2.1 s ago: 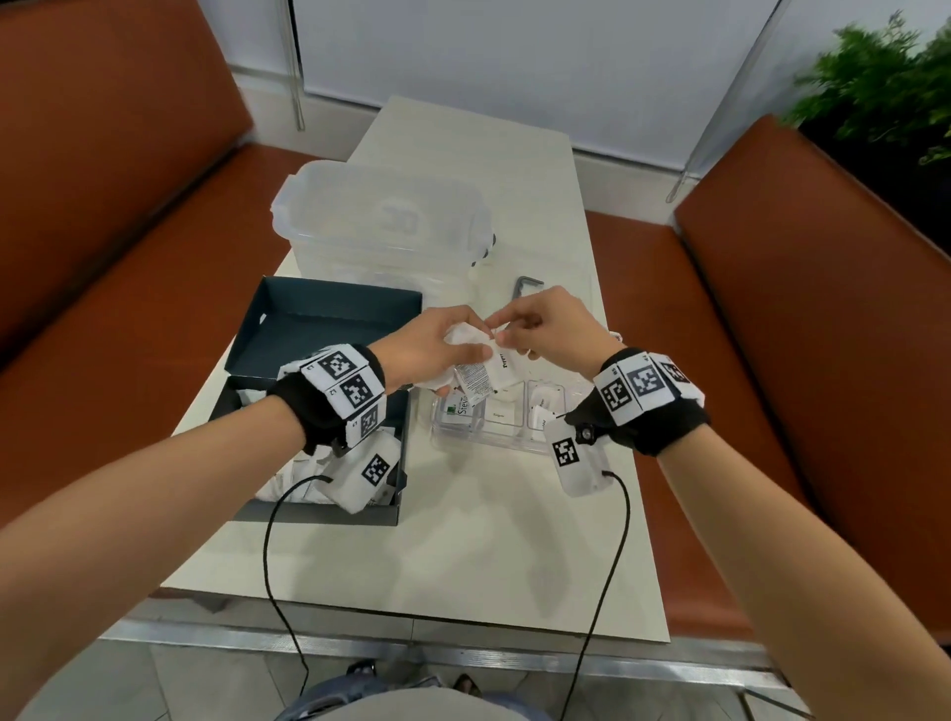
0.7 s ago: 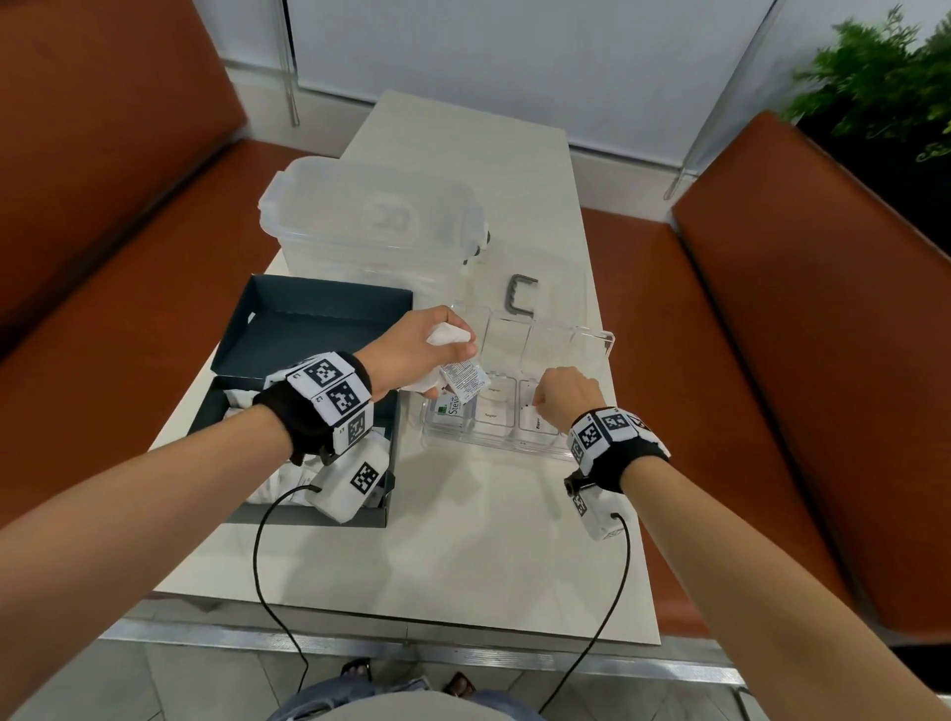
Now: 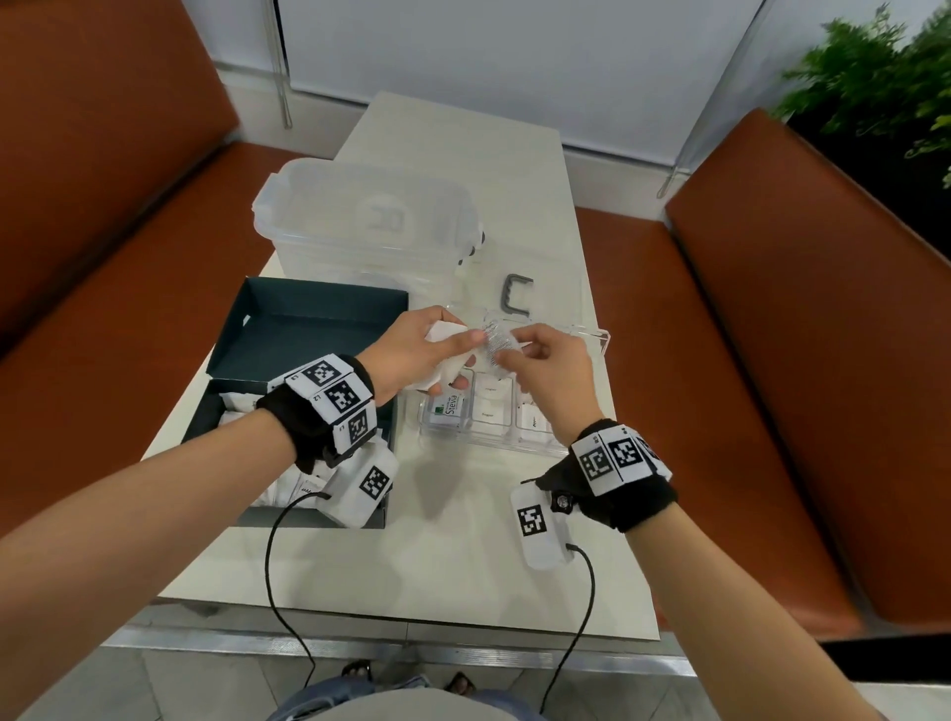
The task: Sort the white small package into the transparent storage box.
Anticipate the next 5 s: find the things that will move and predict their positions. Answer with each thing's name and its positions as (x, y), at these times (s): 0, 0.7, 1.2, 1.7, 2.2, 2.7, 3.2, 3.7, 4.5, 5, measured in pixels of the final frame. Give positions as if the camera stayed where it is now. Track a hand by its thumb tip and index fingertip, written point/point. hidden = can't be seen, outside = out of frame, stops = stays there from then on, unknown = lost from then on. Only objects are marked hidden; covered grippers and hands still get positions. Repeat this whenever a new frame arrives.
bunch of white packets: (446, 348) (428, 361) (388, 330) (383, 345) (382, 348) (379, 350) (393, 369) (426, 349) (419, 352) (414, 352)
white and green stevia packet: (498, 339) (464, 370) (454, 352) (446, 396) (449, 402) stops
small white packet: hidden hidden hidden hidden hidden hidden (408, 361) (474, 337) (488, 401) (485, 404)
left hand: (485, 330)/(471, 336) (459, 363)/(456, 354) (418, 334)/(409, 320) (414, 348)/(405, 334) (412, 351)/(403, 338) (409, 350)/(400, 340) (404, 304)/(424, 343) (455, 346)/(451, 336) (447, 346)/(441, 337) (442, 345)/(438, 337)
right hand: (496, 351)/(502, 341) (474, 353)/(469, 328) (466, 340)/(463, 345) (457, 367)/(458, 369) (474, 362)/(458, 362) (468, 367)/(463, 358) (410, 346)/(422, 338) (485, 336)/(493, 327) (508, 389)/(496, 393) (496, 413)/(487, 397)

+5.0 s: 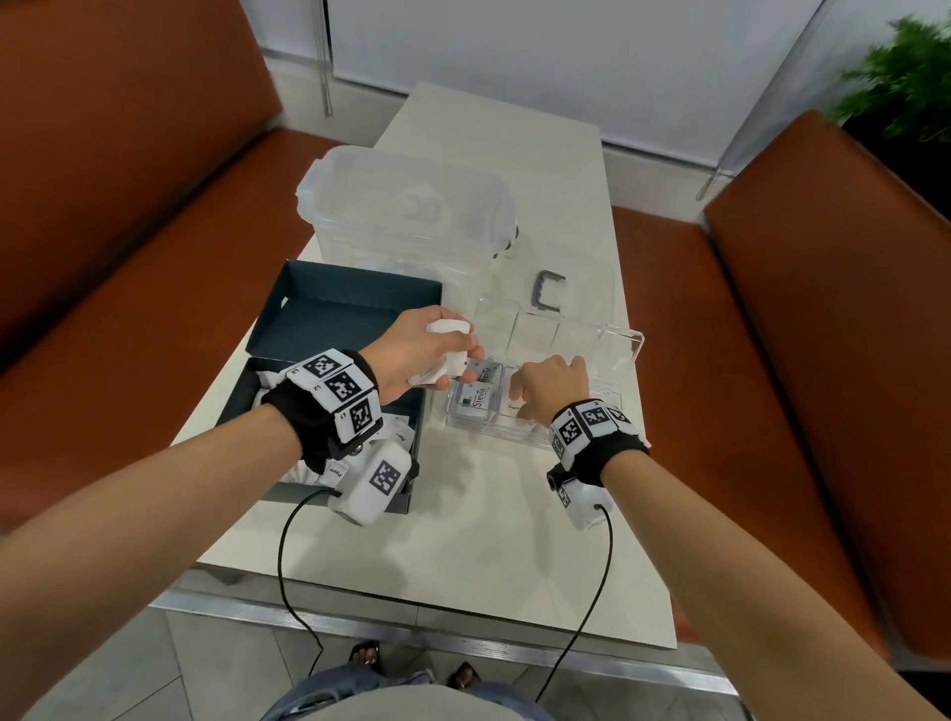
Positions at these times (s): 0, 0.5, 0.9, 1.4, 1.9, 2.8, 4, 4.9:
bunch of white packets: (447, 342) (450, 345) (453, 350) (471, 359) (481, 344) (505, 338) (488, 353) (481, 349)
small white packet: hidden hidden (461, 342) (477, 351) (537, 337) (558, 344) (562, 395) (559, 413)
left hand: (476, 336)/(472, 328) (475, 330)/(474, 329) (452, 293)/(474, 328) (479, 308)/(498, 327) (501, 356)/(499, 328) (531, 356)/(529, 323) (490, 358)/(504, 327) (493, 354)/(486, 324)
right hand: (522, 408)/(514, 392) (524, 394)/(512, 398) (452, 355)/(472, 328) (469, 367)/(481, 367) (546, 345)/(543, 341) (571, 332)/(571, 328) (578, 373)/(571, 371) (557, 351)/(550, 350)

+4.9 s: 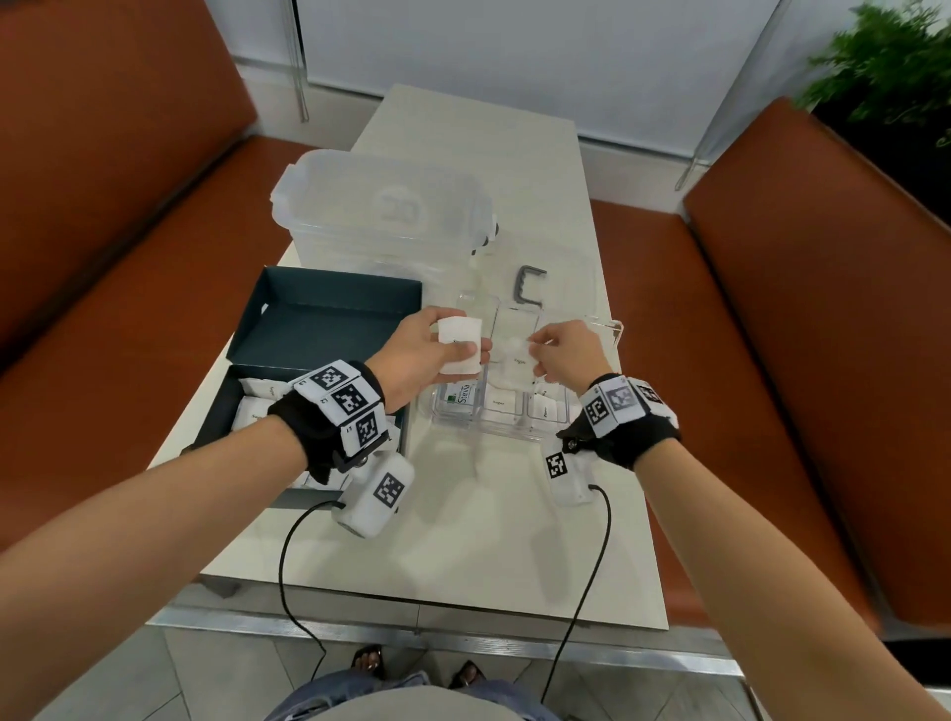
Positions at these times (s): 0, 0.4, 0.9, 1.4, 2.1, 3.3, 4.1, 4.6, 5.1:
bunch of white packets: (461, 345) (456, 345) (455, 341) (446, 341) (482, 324) (501, 388) hidden hidden hidden
small white packet: (519, 361) (503, 387) (500, 389) (500, 391) (502, 389) hidden hidden hidden hidden
left hand: (472, 349)/(465, 319) (463, 337)/(465, 321) (460, 331)/(463, 319) (454, 328)/(459, 317) (479, 339)/(471, 318) (442, 366)/(446, 352) (410, 363)/(415, 347) (304, 390)/(311, 382) (209, 392)/(228, 350)
right hand: (538, 343)/(531, 343) (523, 366)/(513, 368) (519, 368)/(511, 370) (516, 384)/(504, 377) (517, 317)/(503, 319) (522, 375)/(505, 377) (507, 407)/(498, 389) (341, 375)/(336, 376) (293, 436)/(295, 427)

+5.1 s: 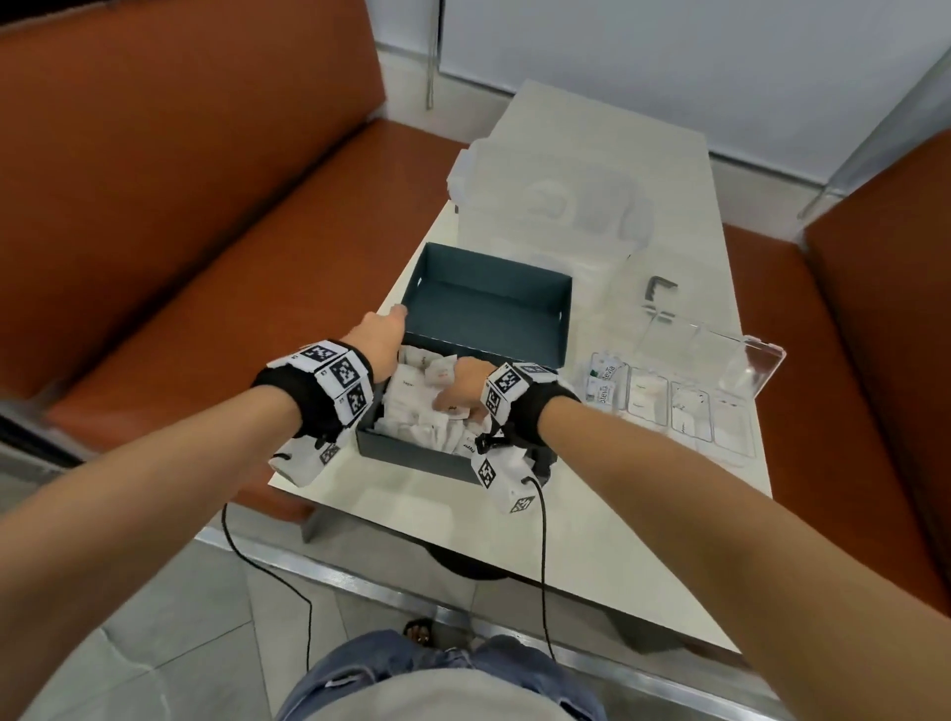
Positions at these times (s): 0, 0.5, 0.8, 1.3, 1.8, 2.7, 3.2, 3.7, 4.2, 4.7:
bunch of white packets: hidden (406, 387) (407, 389) (432, 378) (508, 326) (607, 311) (672, 335) (667, 353) (662, 362) (658, 354)
small white packet: hidden hidden hidden hidden (543, 356) (660, 336) (781, 350) (722, 406) (703, 420) (700, 421)
left hand: (383, 353)/(398, 317) (397, 370)/(386, 363) (398, 371)/(386, 362) (393, 370)/(385, 362) (477, 254)/(467, 263) (635, 327)/(635, 322) (699, 347)/(698, 343) (690, 367)/(689, 355) (686, 375)/(683, 363) (692, 370)/(679, 355)
right hand: (445, 407)/(451, 399) (402, 393)/(418, 386) (403, 391)/(431, 383) (426, 367)/(436, 369) (523, 321)/(525, 323) (649, 341)/(648, 331) (779, 348)/(765, 338) (733, 386)/(719, 385) (712, 399)/(699, 394) (721, 366)/(714, 366)

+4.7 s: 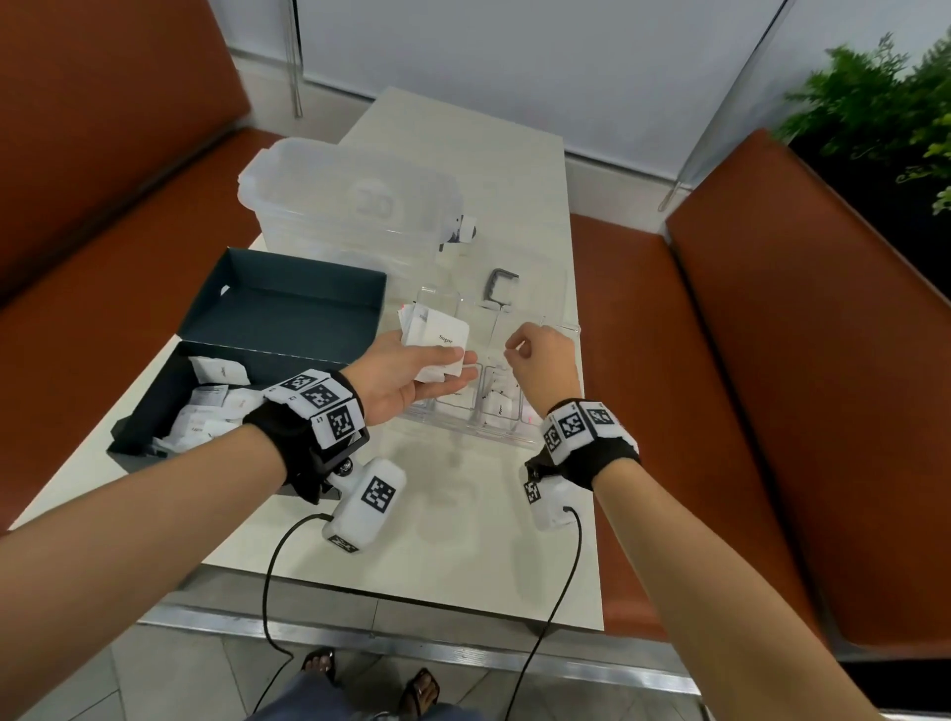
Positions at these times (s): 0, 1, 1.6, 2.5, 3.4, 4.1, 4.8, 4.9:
bunch of white packets: (434, 339) (392, 313) (394, 318) (408, 329) (393, 316) (395, 305) (400, 313) (401, 316)
small white packet: (444, 340) (461, 368) (460, 382) (453, 390) hidden hidden hidden hidden
small white packet: hidden hidden hidden (415, 339) (465, 362) (459, 384) (457, 393) (456, 394)
left hand: (462, 351)/(459, 339) (422, 310)/(426, 315) (422, 315)/(427, 320) (418, 338)/(434, 337) (413, 318)/(428, 330) (415, 305)/(430, 318) (421, 313)/(437, 328) (427, 317)/(439, 331)
right hand: (516, 346)/(512, 347) (480, 350)/(472, 350) (470, 380)/(461, 366) (454, 322)/(448, 318) (486, 348)/(481, 347) (471, 373)/(462, 369) (454, 400)/(449, 377) (453, 398)/(449, 378)

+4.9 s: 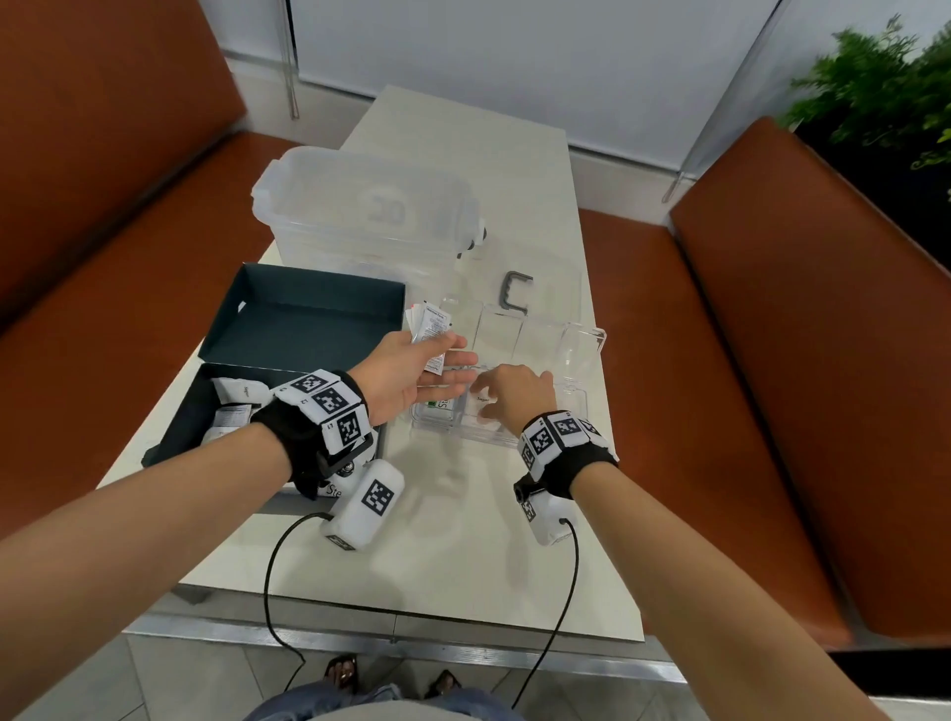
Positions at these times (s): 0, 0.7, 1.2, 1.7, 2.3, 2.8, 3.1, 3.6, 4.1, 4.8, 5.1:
bunch of white packets: (429, 332) (486, 334) (481, 347) (485, 346) (474, 353) (464, 367) (458, 373) (465, 375) (497, 345) (501, 350) (492, 348)
small white packet: hidden hidden hidden (513, 340) (530, 403) (526, 410) stops
white packet with red print: hidden hidden hidden hidden hidden hidden hidden (465, 377) (508, 336) (562, 412) (559, 421)
left hand: (456, 332)/(468, 344) (492, 352)/(479, 318) (480, 336)/(476, 334) (509, 344)/(516, 338) (490, 336)/(502, 339) (481, 350)/(494, 352) (475, 358)/(489, 358) (471, 345)/(489, 359) (527, 368)/(528, 349) (524, 352)/(522, 359) (513, 351)/(513, 357)
right hand: (479, 409)/(473, 388) (488, 335)/(472, 337) (493, 329)/(475, 334) (515, 336)/(523, 327) (539, 381)/(526, 386) (546, 390)/(531, 392) (528, 412)/(513, 401) (539, 394)/(514, 390) (524, 343)/(524, 334) (586, 382)/(572, 383) (575, 389)/(568, 388)

